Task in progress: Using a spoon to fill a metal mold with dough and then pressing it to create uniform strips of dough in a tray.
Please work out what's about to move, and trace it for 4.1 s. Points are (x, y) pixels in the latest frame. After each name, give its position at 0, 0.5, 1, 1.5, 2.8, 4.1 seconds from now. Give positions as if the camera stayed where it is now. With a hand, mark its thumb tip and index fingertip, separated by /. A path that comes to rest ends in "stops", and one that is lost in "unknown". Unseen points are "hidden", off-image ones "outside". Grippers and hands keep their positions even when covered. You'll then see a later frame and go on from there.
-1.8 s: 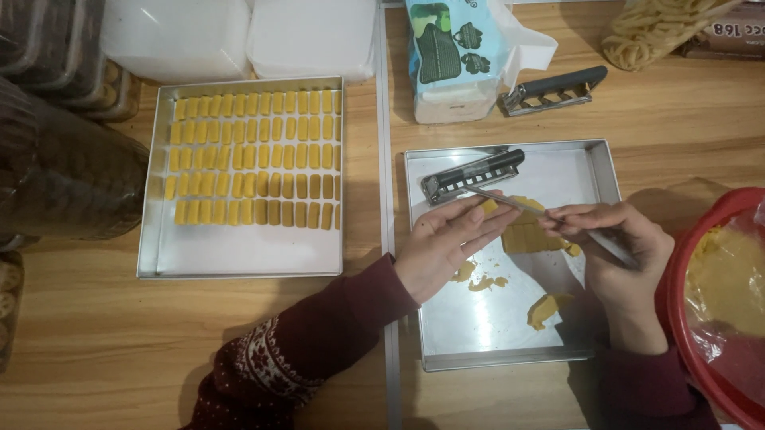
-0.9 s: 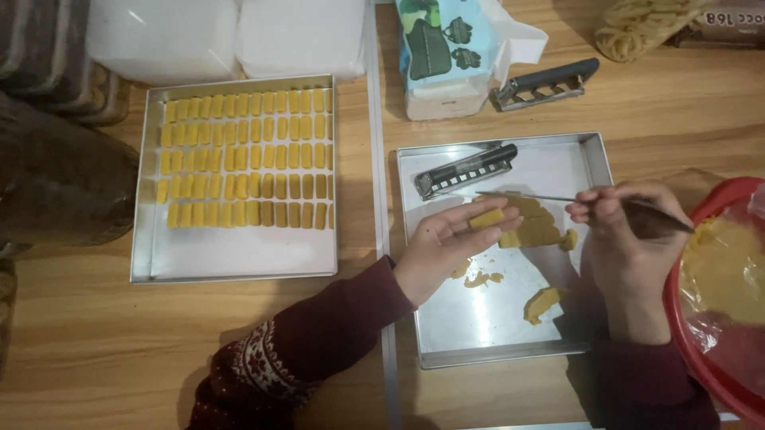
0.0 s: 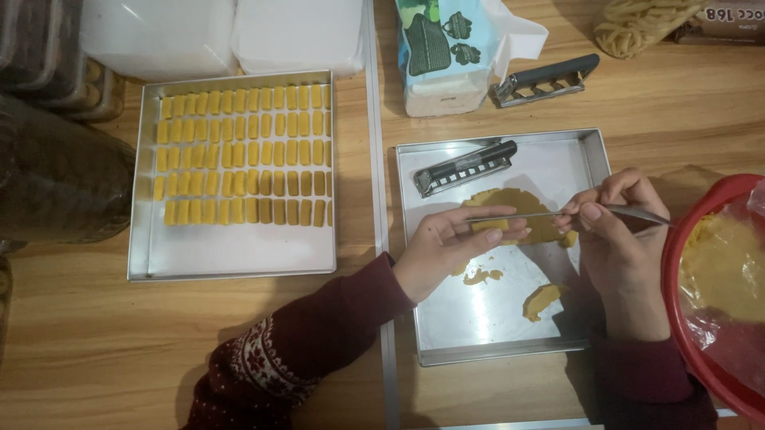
metal spoon: (568, 214) (565, 219) (510, 205) (511, 208) (525, 211) (548, 192)
small yellow dough strip: (489, 225) (483, 215) (466, 189) stops
left hand: (501, 238)/(517, 212) (493, 230)/(511, 203) (458, 195)/(476, 174) (453, 193)/(475, 169) (462, 199)/(479, 178) (447, 198)/(475, 171)
right hand: (583, 208)/(604, 204) (575, 222)/(587, 217) (553, 221)/(521, 216) (553, 228)/(515, 226) (577, 241)/(534, 227) (570, 215)/(554, 216)

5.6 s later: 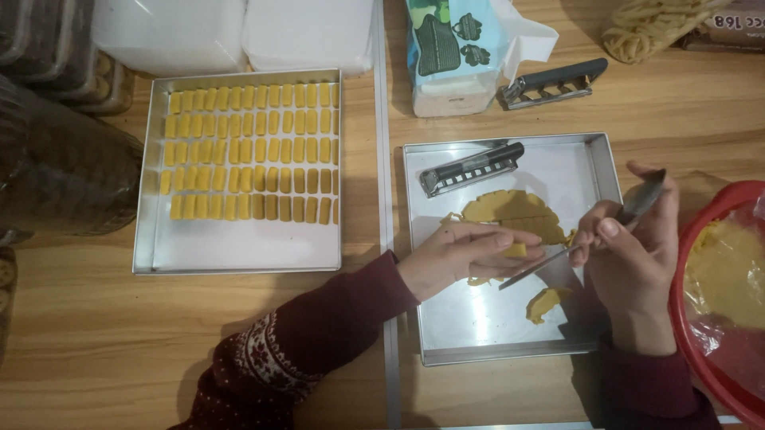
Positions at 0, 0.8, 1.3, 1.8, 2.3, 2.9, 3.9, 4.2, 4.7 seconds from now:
metal spoon: (582, 242) (574, 245) (598, 221) (570, 230) (591, 224) (579, 223) (592, 219) (587, 230) (585, 252)
small yellow dough strip: (512, 250) (512, 268) (509, 242) (513, 252) (524, 258) (528, 249) (524, 243) stops
left hand: (511, 243)/(538, 240) (516, 244)/(543, 261) (491, 208)/(529, 232) (495, 208)/(536, 241) (510, 215)/(545, 241) (507, 206)/(547, 237) (508, 206)/(545, 230) stops
right hand: (601, 224)/(628, 172) (588, 225)/(611, 166) (620, 218)/(645, 205) (609, 246)/(630, 217) (638, 224)/(664, 183) (614, 213)/(621, 193) (658, 215)/(657, 191) (656, 212)/(672, 183) (627, 217)/(652, 211)

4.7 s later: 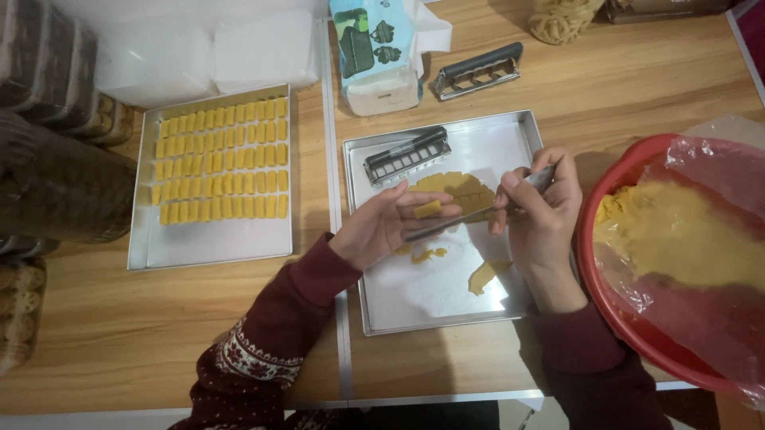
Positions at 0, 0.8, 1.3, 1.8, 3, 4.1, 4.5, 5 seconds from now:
left hand: (402, 180)/(452, 198) (410, 188)/(455, 201) (411, 189)/(454, 201) (408, 189)/(453, 199) (407, 188)/(449, 196) (408, 185)/(449, 194) (410, 186)/(450, 194) (410, 194)/(445, 193)
right hand: (511, 175)/(537, 168) (509, 195)/(522, 177) (507, 195)/(517, 175) (505, 196)/(514, 175) (505, 194)/(517, 173) (504, 195)/(514, 174) (505, 193)/(516, 175) (507, 186)/(521, 170)

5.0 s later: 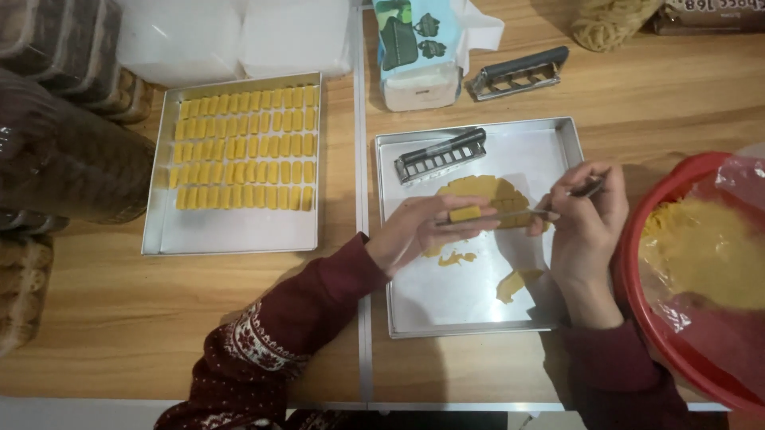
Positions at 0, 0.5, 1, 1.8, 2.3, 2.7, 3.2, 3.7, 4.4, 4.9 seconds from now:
metal spoon: (521, 214) (521, 212) (524, 214) (556, 216) (525, 210) (513, 206) (513, 203) (539, 194) (520, 203) (519, 202)
small yellow dough strip: (465, 214) (462, 206) (464, 215) (462, 207) (448, 181) (444, 178) (440, 172) (458, 203) (463, 213) (462, 214)
left hand: (455, 197)/(488, 198) (446, 190)/(481, 194) (459, 198)/(490, 204) (451, 185)/(487, 195) (416, 168)/(458, 170) (398, 160)/(460, 161) (397, 160)/(453, 151) (435, 178)/(454, 201) (440, 184)/(483, 198) (437, 185)/(487, 197)
right hand: (556, 196)/(573, 180) (557, 195)/(576, 186) (561, 195)/(577, 185) (601, 192)/(614, 191) (573, 192)/(596, 198) (551, 194)/(572, 201) (551, 192)/(576, 199) (600, 177)/(622, 172) (559, 174)/(564, 173) (565, 175)/(574, 166)

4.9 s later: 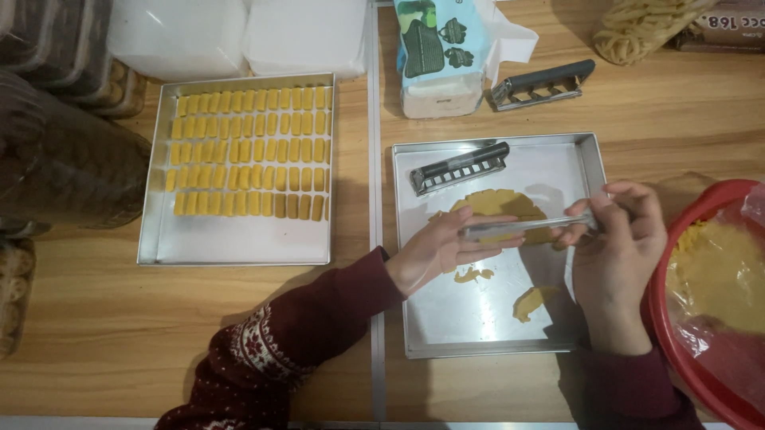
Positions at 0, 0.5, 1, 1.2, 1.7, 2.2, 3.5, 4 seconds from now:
metal spoon: (545, 223) (576, 188) stops
small yellow dough strip: (491, 236) (471, 231) (310, 220) (254, 217) (129, 208) (151, 207) (167, 206) hidden
left hand: (470, 209)/(514, 218) (485, 250)/(495, 225) (269, 178)/(279, 153) (140, 205)/(132, 186) (146, 208)/(132, 199) (159, 199)/(151, 196) (151, 209)/(159, 203) (146, 222)/(164, 202)
right hand: (596, 198)/(606, 190) (637, 195)/(633, 201) (637, 207)/(618, 197) (625, 200)/(613, 203) (628, 206)/(614, 197) (629, 205)/(621, 196) (633, 207)/(621, 200) (641, 211)/(625, 201)

